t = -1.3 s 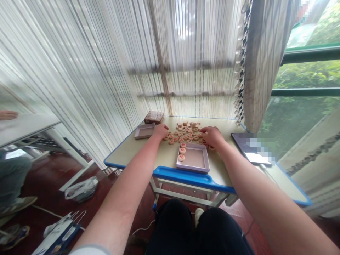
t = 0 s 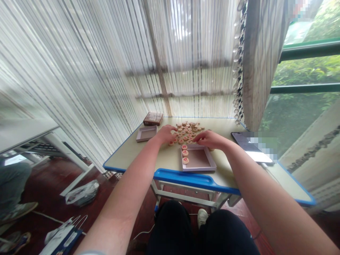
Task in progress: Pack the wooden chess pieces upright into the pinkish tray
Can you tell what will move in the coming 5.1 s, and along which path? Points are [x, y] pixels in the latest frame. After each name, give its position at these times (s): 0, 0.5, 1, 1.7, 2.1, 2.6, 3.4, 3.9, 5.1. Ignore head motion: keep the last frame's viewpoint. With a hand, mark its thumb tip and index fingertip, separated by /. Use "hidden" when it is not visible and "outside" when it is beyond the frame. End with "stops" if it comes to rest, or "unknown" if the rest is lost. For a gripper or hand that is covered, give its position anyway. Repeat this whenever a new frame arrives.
round wooden chess piece: hidden hidden hidden hidden hidden [207, 142] [207, 141] [191, 151] [183, 157]
left hand: [175, 136]/[177, 133] [173, 136]/[176, 134] [173, 138]/[171, 139] [174, 142]/[176, 138] [179, 138]/[179, 140] [182, 147]/[183, 147] [183, 147]/[179, 146] [180, 145]/[178, 145] [180, 145]/[178, 145]
right hand: [200, 144]/[194, 143] [202, 134]/[197, 133] [210, 134]/[207, 130] [209, 139]/[206, 138] [208, 143]/[206, 143] [208, 142]/[208, 142] [209, 144]/[205, 143] [192, 154]/[192, 152] [185, 161]/[183, 157]

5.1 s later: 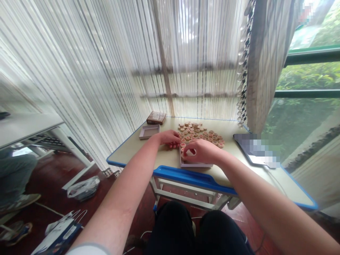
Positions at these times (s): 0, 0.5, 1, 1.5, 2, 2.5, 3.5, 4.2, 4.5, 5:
round wooden chess piece: hidden hidden hidden [218, 142] [192, 153] [190, 155] [190, 160] [188, 160] stops
left hand: [182, 143]/[181, 144] [183, 144]/[181, 144] [179, 127]/[175, 129] [177, 126]/[175, 127] [177, 125]/[173, 127] [177, 126]/[175, 129] [177, 126]/[174, 129] [177, 127]/[173, 133] stops
right hand: [186, 158]/[185, 155] [186, 158]/[183, 152] [217, 141]/[217, 138] [216, 144]/[216, 140] [193, 151]/[194, 149] [192, 156]/[191, 152] [195, 160]/[192, 159] [193, 161]/[189, 160] [193, 162]/[189, 160] [191, 163]/[190, 160]

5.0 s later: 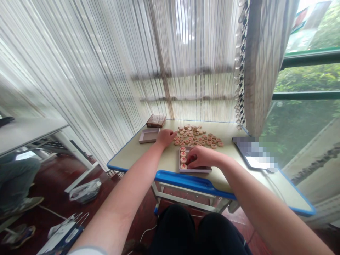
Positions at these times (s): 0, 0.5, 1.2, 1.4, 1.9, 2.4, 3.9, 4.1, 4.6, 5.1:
left hand: [177, 132]/[172, 138] [177, 132]/[172, 138] [170, 128]/[169, 132] [167, 126]/[167, 125] [171, 135]/[171, 132] [175, 136]/[175, 134] [179, 139]/[181, 136] [180, 139]/[182, 136] [187, 143]/[187, 141] [183, 137]/[184, 133]
right hand: [189, 168]/[188, 165] [189, 163]/[188, 161] [187, 159]/[184, 153] [186, 158]/[184, 154] [209, 140]/[206, 137] [204, 139]/[203, 137] [196, 141]/[193, 139] [195, 142]/[192, 141] [189, 144]/[187, 147] [191, 140]/[190, 142]

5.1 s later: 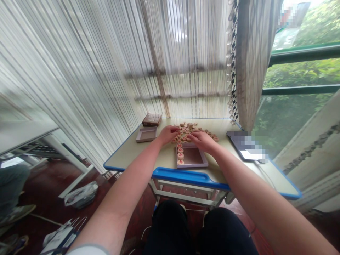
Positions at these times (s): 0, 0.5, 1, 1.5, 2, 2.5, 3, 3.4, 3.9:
round wooden chess piece: hidden hidden [187, 135] [188, 151] [183, 160] stops
left hand: [180, 134]/[181, 130] [184, 132]/[181, 131] [185, 134]/[185, 134] [174, 129]/[174, 126] [174, 131]/[173, 123] [174, 131]/[172, 123] [174, 131]/[173, 124] [173, 130]/[173, 126] [174, 132]/[176, 131]
right hand: [188, 136]/[187, 138] [187, 137]/[185, 129] [185, 137]/[184, 131] [190, 151]/[190, 148] [186, 161]/[184, 157] [184, 163]/[182, 160] [184, 164]/[181, 161] [182, 162]/[181, 162] [193, 135]/[191, 131]

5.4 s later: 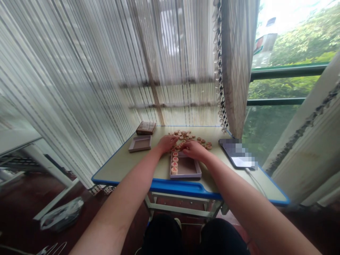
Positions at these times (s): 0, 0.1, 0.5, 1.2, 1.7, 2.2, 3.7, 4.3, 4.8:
round wooden chess piece: hidden hidden hidden hidden hidden [182, 146] [178, 157] stops
right hand: [184, 150]/[181, 151] [184, 151]/[180, 152] [183, 154]/[179, 152] [178, 154]/[176, 149] [177, 156]/[175, 151] [183, 147]/[181, 145] [179, 158]/[180, 156] [179, 158]/[181, 156] [196, 139]/[194, 138]

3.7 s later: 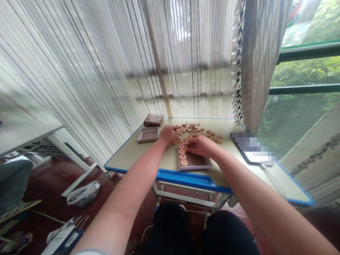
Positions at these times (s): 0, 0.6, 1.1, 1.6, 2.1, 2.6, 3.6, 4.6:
right hand: [187, 149]/[189, 147] [187, 149]/[190, 147] [206, 131]/[203, 129] [214, 133]/[212, 129] [213, 127]/[210, 125] [205, 126]/[203, 131] [200, 132]/[199, 130] [202, 129]/[201, 128]

